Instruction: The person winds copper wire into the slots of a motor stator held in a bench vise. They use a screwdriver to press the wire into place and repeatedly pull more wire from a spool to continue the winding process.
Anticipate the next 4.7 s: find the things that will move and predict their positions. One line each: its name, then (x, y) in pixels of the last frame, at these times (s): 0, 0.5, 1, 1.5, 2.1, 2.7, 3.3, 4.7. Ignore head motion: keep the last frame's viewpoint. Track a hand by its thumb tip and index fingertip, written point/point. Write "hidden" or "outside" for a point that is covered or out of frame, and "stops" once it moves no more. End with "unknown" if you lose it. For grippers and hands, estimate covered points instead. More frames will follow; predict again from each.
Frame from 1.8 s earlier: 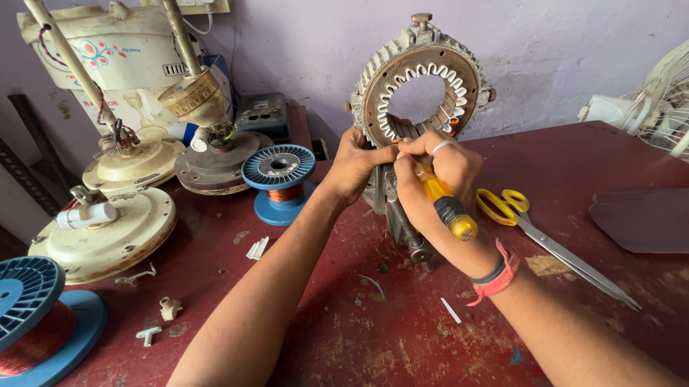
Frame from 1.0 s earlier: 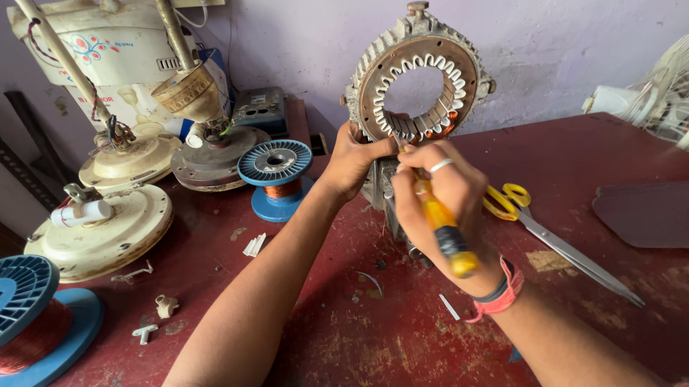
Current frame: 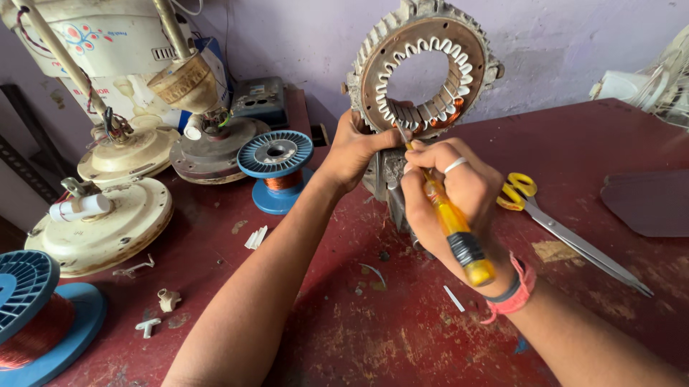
yellow-handled screwdriver: (449, 218) (643, 153) (470, 184) (498, 224) stops
thin copper wire strand: hidden hidden hidden (441, 137) (422, 147) (350, 286) (412, 140) (414, 138)
left hand: (400, 137)/(402, 113) (403, 136)/(402, 113) (403, 137)/(402, 115) (404, 139)/(404, 117) (407, 138)/(409, 120) (404, 139)/(405, 120) (398, 122)/(405, 110) (405, 133)/(404, 115)
right hand: (416, 160)/(417, 157) (559, 112)/(547, 119) (471, 195)/(480, 199) (443, 144)/(449, 120) (421, 149)/(426, 147) (355, 290)/(368, 290) (430, 161)/(418, 143) (423, 149)/(419, 136)

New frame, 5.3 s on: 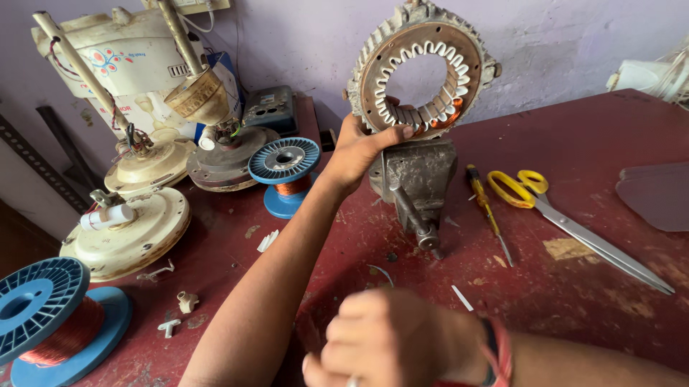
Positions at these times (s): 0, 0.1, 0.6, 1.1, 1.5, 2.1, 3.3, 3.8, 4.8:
thin copper wire strand: (312, 360) (337, 284) (414, 156) (422, 143) (321, 301) (415, 139) (334, 290) (416, 163) (398, 200)
right hand: (325, 354)/(329, 350) (358, 281)/(357, 285) (427, 163)/(416, 151) (434, 144)/(424, 142) (349, 300)/(334, 292) (434, 151)/(418, 131) (356, 284)/(357, 285) (418, 169)/(416, 179) (396, 200)/(406, 204)

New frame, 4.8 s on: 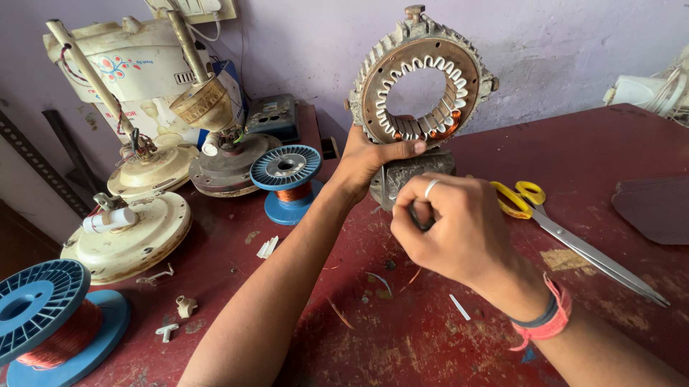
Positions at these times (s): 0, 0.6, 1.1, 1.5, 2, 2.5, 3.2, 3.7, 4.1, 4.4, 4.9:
thin copper wire strand: (401, 206) (450, 135) (441, 144) (437, 138) (427, 136) (415, 125) (407, 132) (405, 147) (402, 147) stops
left hand: (420, 148)/(403, 112) (403, 138)/(398, 115) (410, 161)/(398, 108) (414, 155)/(402, 115) (315, 82)/(388, 91) (332, 64)/(391, 91) (332, 69)/(391, 90) (330, 73)/(391, 94) (334, 80)/(386, 95) (334, 81)/(384, 90) (329, 71)/(396, 89)
right hand: (398, 206)/(408, 210) (455, 135)/(452, 129) (446, 141)/(463, 138) (441, 146)/(441, 131) (432, 139)/(427, 121) (427, 129)/(412, 109) (416, 132)/(408, 115) (408, 149)/(414, 142) (405, 150)/(410, 144) stops

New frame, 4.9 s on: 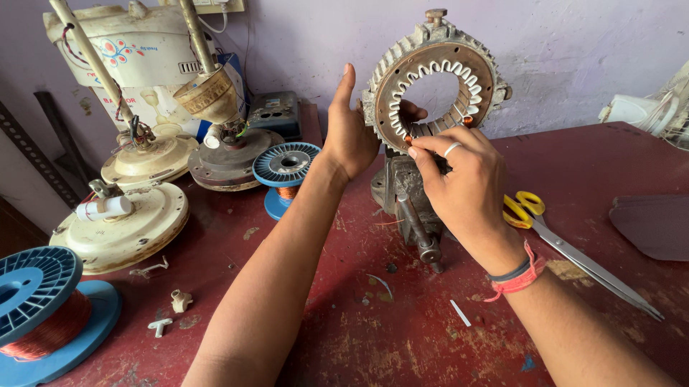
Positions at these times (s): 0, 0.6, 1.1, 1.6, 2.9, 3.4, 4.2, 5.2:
thin copper wire strand: (411, 145) (409, 144) (415, 137) (411, 143) (419, 151) (428, 151) (423, 149) (436, 153)
left hand: (344, 67)/(409, 89) (340, 61)/(407, 94) (347, 60)/(413, 90) (346, 61)/(406, 93) (413, 141)/(403, 112) (410, 144)/(406, 115) (409, 145)/(407, 110) (410, 145)/(403, 118)
right hand: (414, 149)/(419, 144) (415, 144)/(417, 140) (422, 132)/(423, 135) (414, 146)/(415, 141) (422, 154)/(423, 147) (433, 153)/(429, 142) (428, 152)/(425, 139) (437, 158)/(440, 131)

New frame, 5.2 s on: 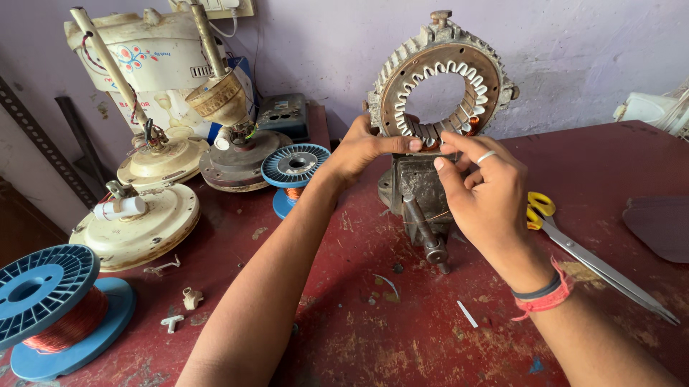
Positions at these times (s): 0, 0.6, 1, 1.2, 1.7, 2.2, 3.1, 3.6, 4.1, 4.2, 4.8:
thin copper wire strand: (441, 155) (438, 164) (435, 181) (434, 179) (439, 168) (441, 162) (433, 189) (411, 190) (440, 172) (444, 163) (431, 169)
left hand: (415, 147)/(409, 120) (414, 143)/(403, 124) (414, 147)/(411, 124) (415, 148)/(410, 115) (411, 146)/(402, 113) (416, 147)/(406, 105) (415, 148)/(409, 114) (416, 146)/(414, 106) (416, 146)/(414, 113) (417, 145)/(416, 114) (422, 150)/(422, 130)
right hand: (442, 159)/(445, 133) (450, 161)/(441, 155) (447, 173)/(438, 173) (444, 175)/(436, 170) (445, 169)/(440, 161) (442, 165)/(446, 156) (437, 185)/(441, 190) (416, 188)/(428, 205) (441, 173)/(441, 166) (447, 171)/(443, 153) (440, 170)/(435, 165)

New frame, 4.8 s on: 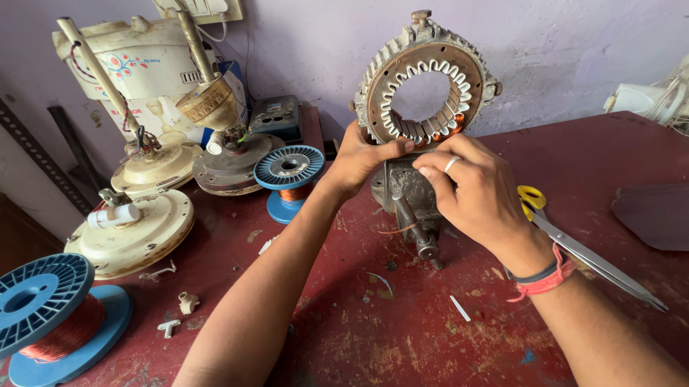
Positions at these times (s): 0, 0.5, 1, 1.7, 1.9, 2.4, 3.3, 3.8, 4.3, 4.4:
small blue spool of copper wire: (291, 182) (291, 182) (285, 187) (272, 152) (288, 146) (202, 167) (296, 167) (305, 175) (286, 173) (286, 173)
thin copper wire strand: (417, 167) (422, 180) (334, 284) (357, 237) (337, 236) (403, 245) (350, 319) (421, 164) (417, 158) (416, 156)
left hand: (409, 148)/(409, 128) (386, 144)/(364, 92) (291, 198)/(296, 154) (271, 122)/(271, 83) (285, 120)/(285, 79) (198, 117)/(217, 102) (299, 157)/(305, 128) (307, 171)/(303, 144) (379, 152)/(346, 78) (398, 147)/(364, 81)
right hand: (425, 167)/(420, 163) (425, 178)/(423, 174) (341, 285)/(339, 277) (351, 254)/(358, 208) (347, 252)/(343, 216) (437, 246)/(427, 249) (368, 335)/(357, 314) (423, 165)/(430, 163) (414, 161)/(432, 157) (412, 161)/(433, 157)

